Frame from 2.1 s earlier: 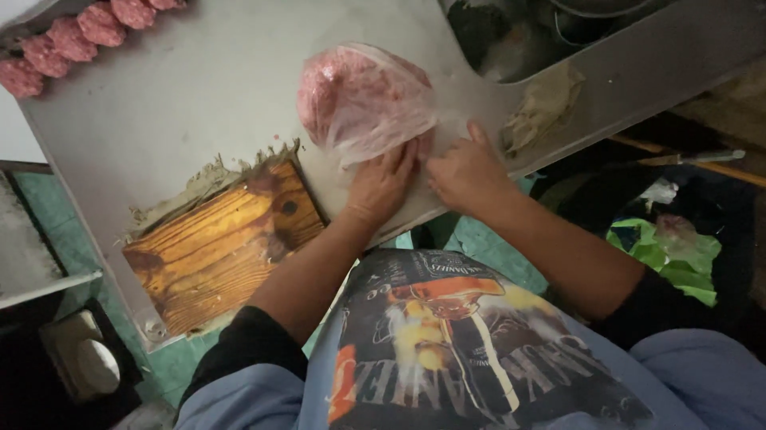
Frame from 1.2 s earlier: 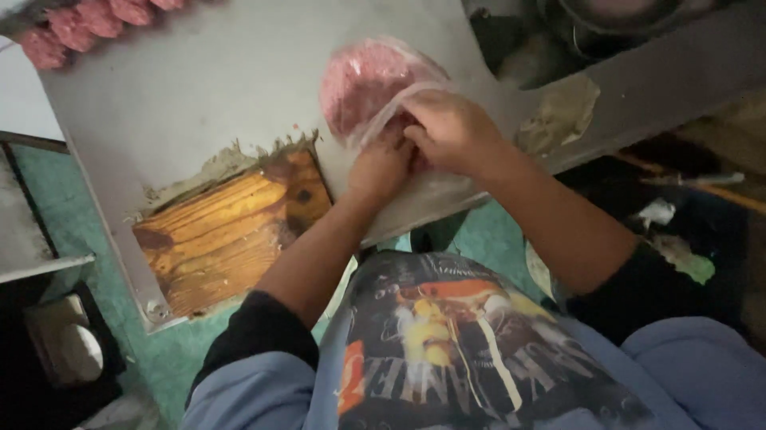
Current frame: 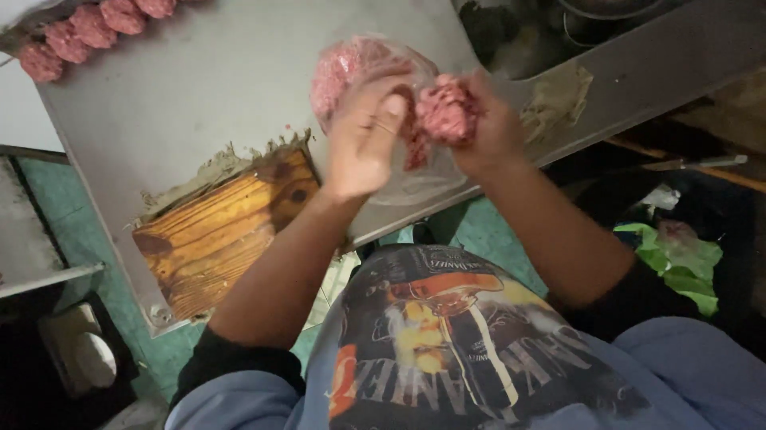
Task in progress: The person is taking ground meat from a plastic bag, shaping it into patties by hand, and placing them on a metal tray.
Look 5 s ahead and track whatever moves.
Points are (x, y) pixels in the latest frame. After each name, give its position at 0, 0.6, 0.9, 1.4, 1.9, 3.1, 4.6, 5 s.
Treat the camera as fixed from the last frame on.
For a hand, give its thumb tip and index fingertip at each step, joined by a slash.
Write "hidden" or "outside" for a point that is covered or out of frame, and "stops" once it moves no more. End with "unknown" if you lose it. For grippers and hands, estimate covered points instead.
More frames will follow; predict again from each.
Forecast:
ground meat ball: (448, 111) (445, 144) hidden hidden hidden (241, 190) (105, 152) (52, 97)
left hand: (405, 114)/(412, 94) (390, 164)/(391, 158) (446, 173)/(440, 138) (433, 167)/(429, 128) (440, 168)/(435, 137) (183, 171)/(221, 151) (83, 134)/(94, 141) (14, 83)/(6, 72)
right hand: (479, 74)/(445, 86) (472, 101)/(440, 115) (447, 109)/(405, 127) (449, 88)/(390, 98) (451, 98)/(402, 114) (275, 134)/(259, 161) (307, 155)/(295, 149) (415, 191)/(417, 185)

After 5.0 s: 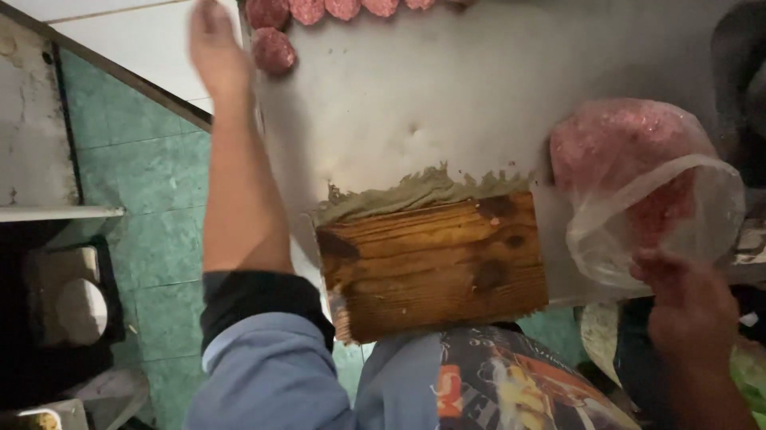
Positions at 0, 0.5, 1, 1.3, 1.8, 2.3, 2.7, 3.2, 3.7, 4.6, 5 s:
plastic bag of ground meat: (644, 182) (634, 169) (643, 153) (630, 152) (640, 153) (645, 155) (625, 154) (635, 163) outside stops
left hand: (229, 10)/outside (549, 211)/(554, 194) (625, 207)/(611, 193) (639, 213)/(645, 182) (637, 201)/(655, 174) (664, 206)/(676, 190) (632, 223)/(637, 203) (598, 224)/(590, 219) (734, 227)/(745, 190) outside outside
right hand: (662, 265)/(652, 257) (688, 145)/(637, 151) (658, 192)/(685, 163) (639, 194)/(685, 175) (655, 186)/(682, 164) (672, 188)/(683, 188) (657, 201)/(667, 199) (663, 203)/(687, 192) outside/(723, 182) outside/(737, 196) outside/(759, 175)

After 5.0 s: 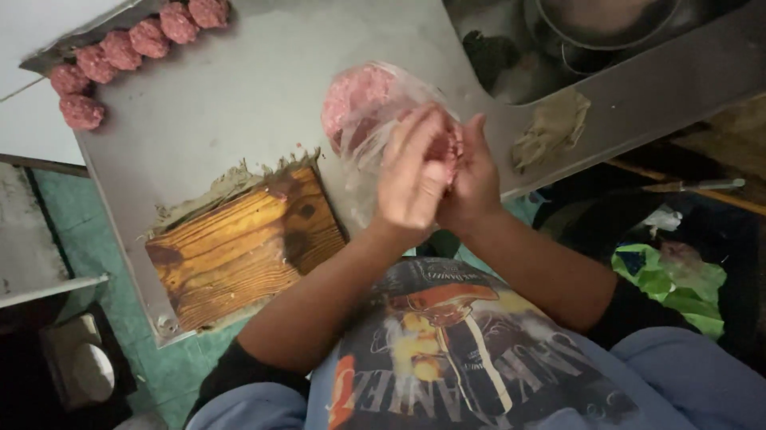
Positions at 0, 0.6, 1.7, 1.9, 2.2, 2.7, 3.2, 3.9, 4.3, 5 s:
plastic bag of ground meat: (378, 113) (386, 127) (365, 127) (365, 127) (365, 127) (365, 127) (365, 127) (368, 125) (372, 114) (377, 117)
ground meat ball: (450, 150) (496, 146) (445, 157) (438, 169) (376, 171) (295, 172) (213, 141) (105, 99) stops
left hand: (426, 159)/(432, 120) (403, 169)/(406, 164) (439, 180)/(439, 156) (417, 183)/(413, 154) (413, 195)/(404, 168) (267, 173)/(262, 152) (132, 78)/(105, 71) (395, 182)/(400, 167) (417, 142)/(418, 113) (408, 172)/(416, 152)
right hand: (482, 117)/(425, 111) (533, 102)/(488, 116) (465, 130)/(429, 137) (466, 125)/(404, 141) (438, 122)/(409, 138) (279, 182)/(245, 154) (448, 191)/(435, 180) (363, 105)/(370, 105) (402, 100)/(400, 112) (401, 106)/(401, 118)

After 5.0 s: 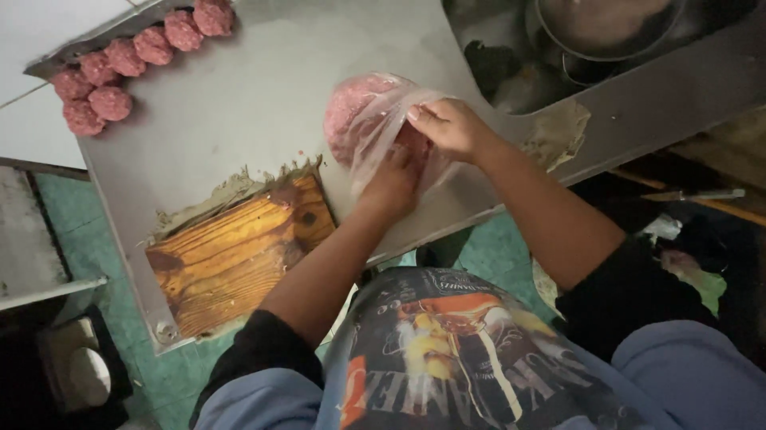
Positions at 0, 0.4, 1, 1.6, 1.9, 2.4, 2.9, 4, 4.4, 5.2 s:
plastic bag of ground meat: (383, 124) (380, 115) (382, 121) (385, 126) (385, 126) (385, 126) (385, 126) (385, 126) (403, 138) (384, 118)
ground meat ball: hidden hidden (399, 168) (432, 197) (401, 191) (351, 182) (304, 173) (167, 100) (138, 84) (138, 84)
left hand: (413, 179)/(421, 159) (398, 158)/(396, 128) (409, 176)/(407, 151) (433, 182)/(440, 156) (466, 202)/(457, 151) (441, 184)/(437, 142) (270, 169)/(308, 136) (182, 84)/(146, 63) (337, 191)/(336, 167) (368, 147)/(353, 129)
right hand: (408, 114)/(408, 125) (378, 123)/(381, 123) (411, 108)/(390, 124) (480, 136)/(424, 153) (475, 123)/(419, 131) (451, 124)/(404, 136) (404, 141)/(342, 130) (451, 201)/(447, 189) (434, 142)/(433, 127) (347, 128)/(349, 120)

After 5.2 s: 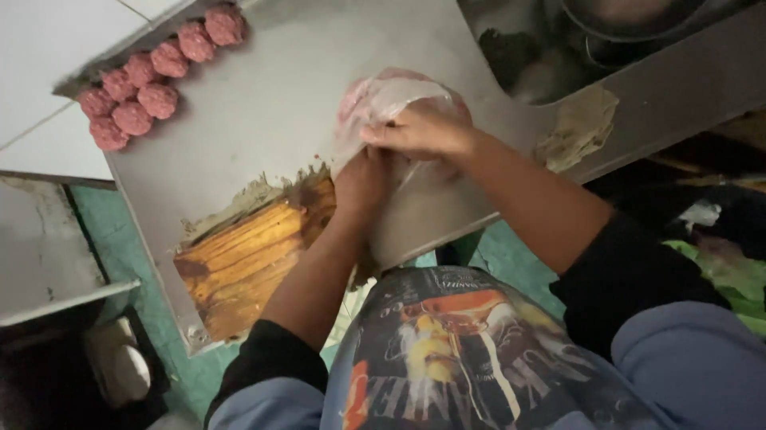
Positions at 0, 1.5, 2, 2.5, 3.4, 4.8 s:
ground meat ball: hidden (388, 154) (393, 159) (408, 152) (448, 150) (481, 159)
left hand: (385, 149)/(370, 132) (400, 171)/(386, 148) (407, 167)/(400, 136) (388, 146)/(385, 124) (400, 154)/(403, 142) (390, 184)/(392, 172)
right hand: (364, 134)/(366, 124) (393, 150)/(382, 145) (401, 145)/(394, 141) (418, 128)/(389, 135) (467, 107)/(427, 126) (514, 116)/(474, 130)

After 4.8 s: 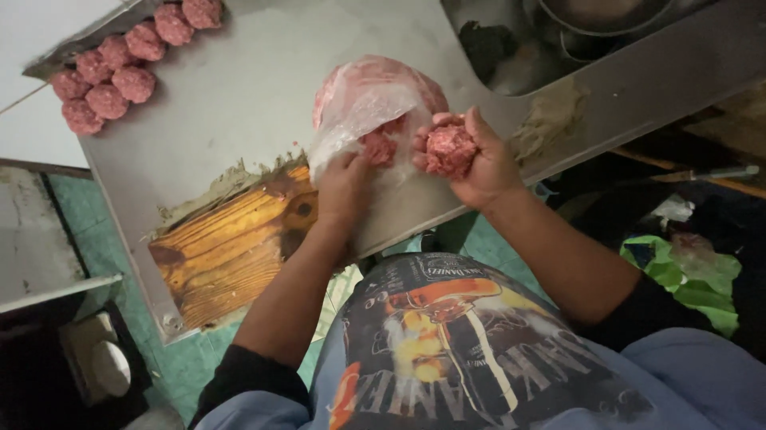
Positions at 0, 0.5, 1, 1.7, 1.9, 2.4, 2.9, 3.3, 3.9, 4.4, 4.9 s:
ground meat ball: (449, 150) (437, 157) hidden hidden hidden hidden hidden (270, 224) (265, 197) (282, 178) hidden
left hand: (365, 176)/(368, 164) (407, 171)/(411, 156) (424, 186)/(417, 155) (273, 288)/(252, 270) (252, 310)/(220, 280) (182, 325)/(164, 309) (210, 298)/(192, 285) (238, 261)/(234, 219) (210, 199)/(255, 167) (286, 181)/(283, 160) (202, 77)/(150, 49)
right hand: (479, 108)/(442, 122) (454, 121)/(428, 133) (424, 125)/(394, 134) (280, 189)/(240, 226) (241, 213)/(207, 248) (223, 250)/(181, 271) (260, 220)/(227, 239) (291, 182)/(250, 196) (324, 159)/(284, 150) (326, 152)/(326, 133) (434, 192)/(426, 186)

